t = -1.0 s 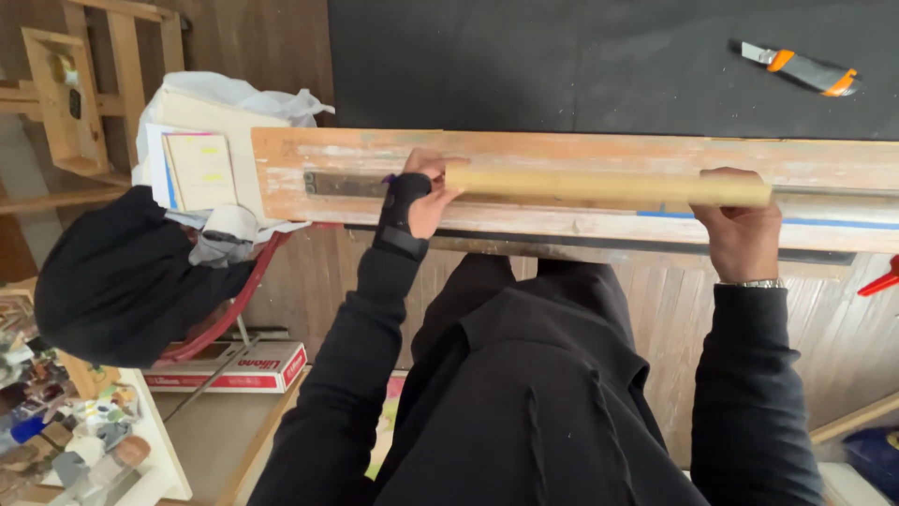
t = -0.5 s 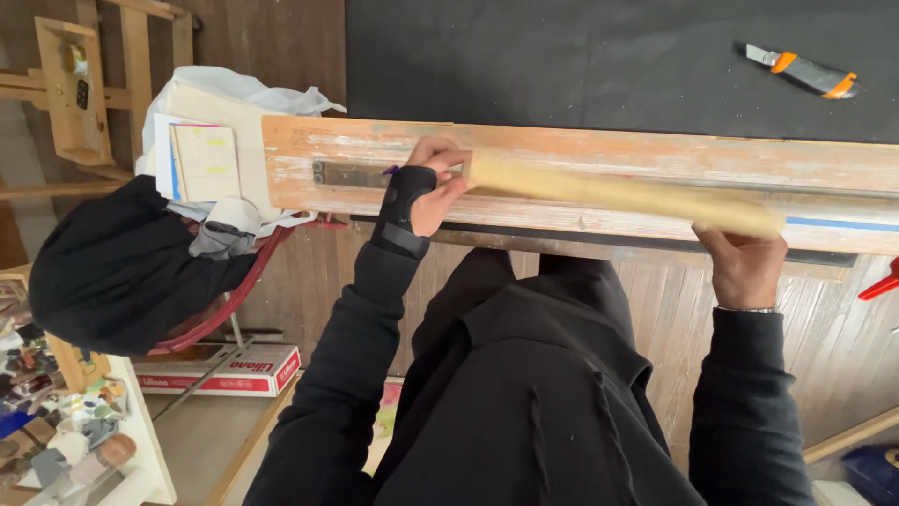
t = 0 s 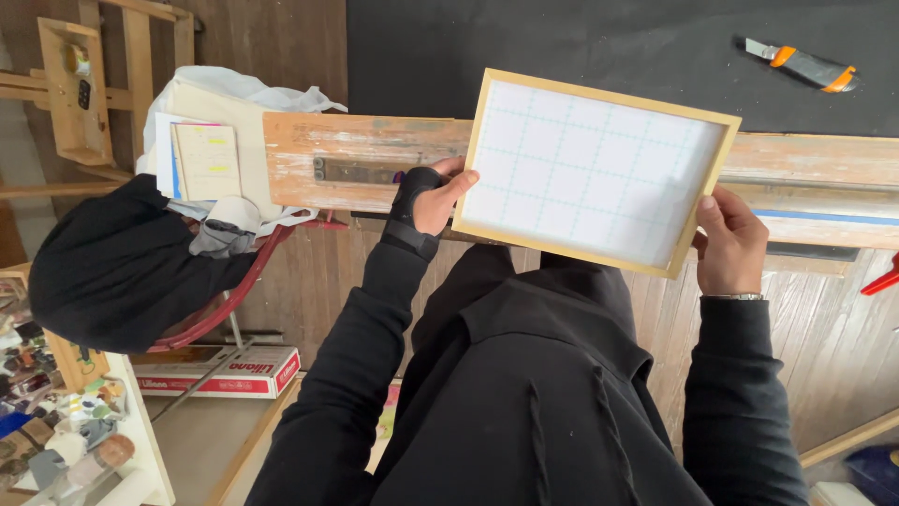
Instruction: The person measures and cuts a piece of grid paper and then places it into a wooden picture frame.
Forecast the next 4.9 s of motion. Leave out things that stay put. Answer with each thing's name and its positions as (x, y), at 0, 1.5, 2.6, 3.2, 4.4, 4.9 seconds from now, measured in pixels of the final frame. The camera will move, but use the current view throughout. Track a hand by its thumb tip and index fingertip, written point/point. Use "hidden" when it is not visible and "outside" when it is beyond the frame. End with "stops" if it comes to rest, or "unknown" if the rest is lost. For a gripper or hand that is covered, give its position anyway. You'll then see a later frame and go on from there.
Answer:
wooden picture frame with grid paper: (593, 171) (593, 204) (634, 159) (617, 128) (597, 128) (596, 128)
left hand: (474, 174)/(476, 160) (497, 177)/(519, 142) (511, 128)/(558, 91) (359, 94)/(336, 41) (457, 169)/(466, 143) (454, 164)/(463, 141)
right hand: (706, 200)/(698, 187) (707, 203)/(714, 175) (664, 213)/(656, 198) (664, 202)/(663, 195) (714, 183)/(706, 164) (713, 180)/(704, 161)

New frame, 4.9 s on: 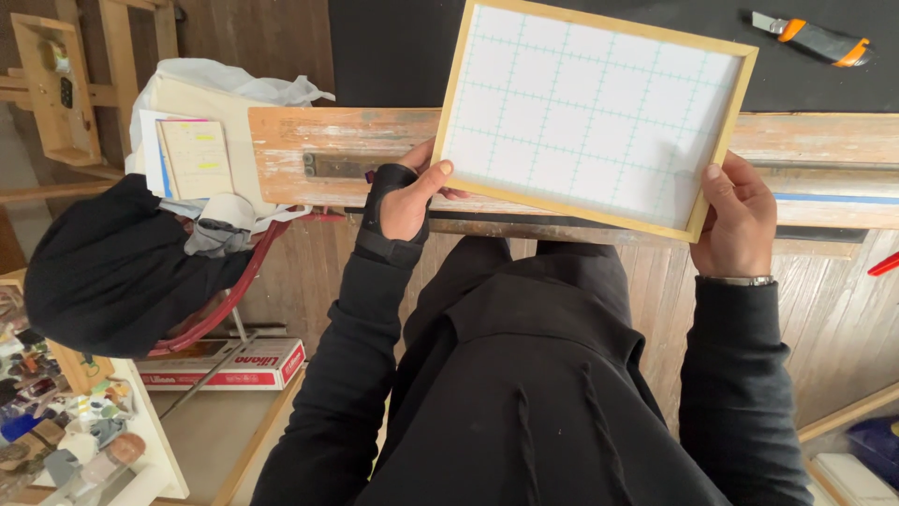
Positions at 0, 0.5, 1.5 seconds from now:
wooden picture frame with grid paper: (591, 117) (534, 129) (558, 163)
left hand: (444, 159)/(452, 133) (455, 156)/(454, 133) (477, 152)/(472, 123)
right hand: (714, 167)/(704, 147) (661, 185)/(683, 146) (674, 154)/(622, 163)

